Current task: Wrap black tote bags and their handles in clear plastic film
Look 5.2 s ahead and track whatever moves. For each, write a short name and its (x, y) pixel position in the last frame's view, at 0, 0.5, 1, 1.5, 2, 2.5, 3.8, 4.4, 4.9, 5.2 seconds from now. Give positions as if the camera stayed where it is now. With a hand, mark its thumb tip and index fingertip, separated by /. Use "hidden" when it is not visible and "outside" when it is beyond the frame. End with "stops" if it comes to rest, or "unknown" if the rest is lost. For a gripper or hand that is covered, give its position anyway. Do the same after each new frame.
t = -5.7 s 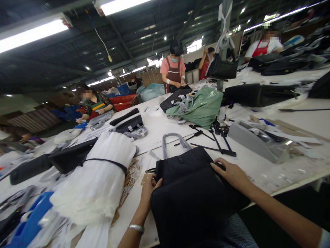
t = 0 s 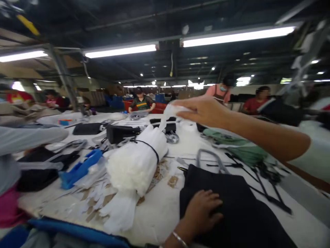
black tote bag: (227, 207) (229, 213) (231, 211) (235, 217) (238, 218) (235, 216) (230, 217) (229, 217) (228, 213) (229, 212)
clear plastic film strip: (169, 112) (194, 184) (219, 172) (206, 180) (200, 176) hidden hidden (170, 172) hidden hidden
left hand: (225, 219)/(226, 202) (210, 190)/(208, 193) (223, 211)/(225, 200) (227, 211)/(218, 189) (216, 198)/(215, 185) (182, 184)/(182, 186) (198, 196)/(190, 189) (194, 201)/(185, 176) (243, 230)/(244, 213) (242, 225)/(240, 209)
right hand: (179, 114)/(174, 103) (206, 184)/(195, 179) (247, 186)/(238, 178) (235, 194)/(231, 198) (238, 215)/(232, 210) (238, 214)/(230, 207) (266, 220)/(262, 197) (261, 206)/(257, 199) (263, 206)/(261, 197) outside

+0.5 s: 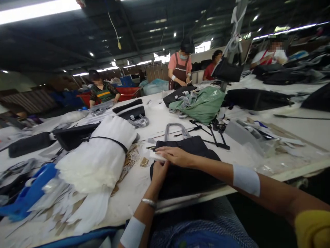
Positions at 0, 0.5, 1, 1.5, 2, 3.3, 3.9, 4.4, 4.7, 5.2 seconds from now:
clear plastic film strip: (159, 158) (178, 140) (167, 151) (163, 149) hidden hidden (136, 156) hidden hidden hidden
left hand: (171, 158)/(172, 160) (182, 169)/(183, 160) (184, 168)/(177, 154) (176, 162)/(175, 152) (149, 162)/(150, 164) (164, 166)/(159, 163) (161, 171)/(152, 155) (196, 175)/(197, 164) (196, 172)/(195, 162) (194, 167)/(191, 157)
right hand: (162, 155)/(155, 154) (199, 143)/(193, 139) (189, 153)/(189, 156) (192, 167)/(191, 165) (192, 166)/(190, 163) (211, 161)/(210, 147) (209, 153)/(208, 149) (210, 153)/(210, 147) (237, 172)/(233, 171) (211, 161)/(203, 157)

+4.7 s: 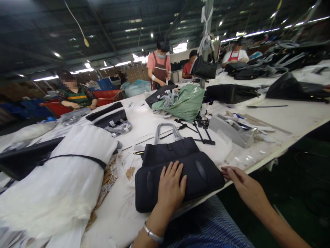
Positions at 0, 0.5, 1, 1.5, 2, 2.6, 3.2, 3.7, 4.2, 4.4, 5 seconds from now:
black tote bag: (176, 172) (175, 168) (179, 153) (160, 143) (175, 161) (182, 168) (183, 166) (180, 164) (179, 165) (178, 165) (177, 168)
clear plastic film strip: hidden hidden hidden (70, 108) (114, 170) (112, 177) (111, 186) (164, 173) (171, 168) (173, 165) (166, 163)
left hand: (185, 177)/(184, 165) (183, 172)/(179, 160) (175, 164)/(168, 148) (150, 159)/(150, 145) (158, 178)/(157, 167) (121, 189)/(123, 192) (123, 180)/(125, 175) (171, 175)/(177, 157) unknown
right hand: (225, 168)/(221, 167) (199, 162)/(191, 158) (182, 160)/(172, 150) (159, 150)/(152, 138) (160, 171)/(159, 162) (164, 178)/(159, 167) (164, 178)/(159, 167) (168, 180)/(161, 165) unknown

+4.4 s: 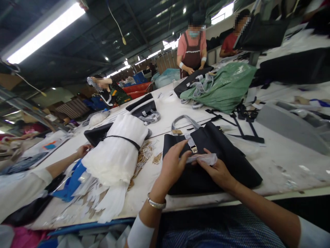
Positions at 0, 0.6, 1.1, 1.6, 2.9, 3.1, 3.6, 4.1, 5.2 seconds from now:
black tote bag: (206, 160) (205, 163) (199, 162) stops
clear plastic film strip: (200, 159) (193, 155) (192, 156) (200, 156) (207, 158) (207, 158) (272, 134) (203, 163) (253, 144)
left hand: (193, 156)/(194, 144) (180, 155)/(182, 153) (179, 152)/(183, 150) (200, 155)/(200, 155) (198, 159)/(207, 156) (198, 160)/(208, 156) (199, 160)/(209, 157) (205, 165)/(208, 156) (207, 165)/(210, 156)
right hand: (198, 161)/(193, 162) (197, 162)/(195, 156) (201, 156)/(199, 158) (209, 151)/(208, 152) (249, 142)/(253, 142) (257, 135)/(264, 134) (270, 132)/(262, 133) (232, 151)/(222, 143) (242, 142)/(250, 146)

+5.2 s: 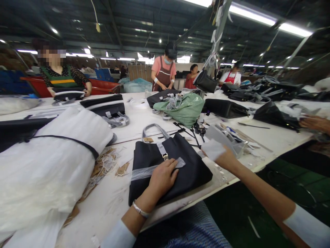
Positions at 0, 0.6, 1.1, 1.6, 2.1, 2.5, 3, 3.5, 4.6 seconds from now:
clear plastic film strip: (209, 150) (197, 156) (167, 170) (166, 165) (166, 165) (166, 166) (167, 165) (169, 165) (171, 166)
left hand: (178, 170)/(179, 161) (178, 170)/(179, 161) (178, 171)/(179, 162) (176, 173)/(179, 168) (163, 158)/(164, 151) (142, 157)/(144, 152) (144, 174)/(146, 166) (127, 164)/(125, 169) (138, 182)/(129, 165)
right hand: (203, 149)/(206, 152) (209, 145)/(208, 145) (177, 159)/(171, 155) (174, 164)/(167, 157) (171, 168)/(164, 158) unknown

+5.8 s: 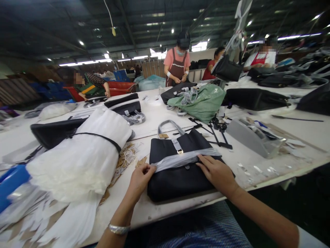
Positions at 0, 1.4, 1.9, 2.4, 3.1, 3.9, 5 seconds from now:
black tote bag: (186, 167) (186, 168) (184, 164) (187, 167) (187, 167) (163, 166) (173, 158)
clear plastic film strip: (185, 158) (183, 158) (180, 159) (185, 159) (185, 155) (182, 156) (169, 164)
left hand: (157, 166)/(153, 173) (154, 165)/(152, 171) (154, 166)/(152, 172) (153, 168)/(149, 163) (149, 151)/(142, 140) (150, 149)/(141, 136) (171, 119)/(171, 112)
right hand: (199, 163)/(197, 155) (200, 155)/(204, 158) (203, 154)/(206, 148) (201, 154)/(208, 139) (207, 158)/(213, 144) (154, 156)/(150, 147) (172, 125)/(184, 129)

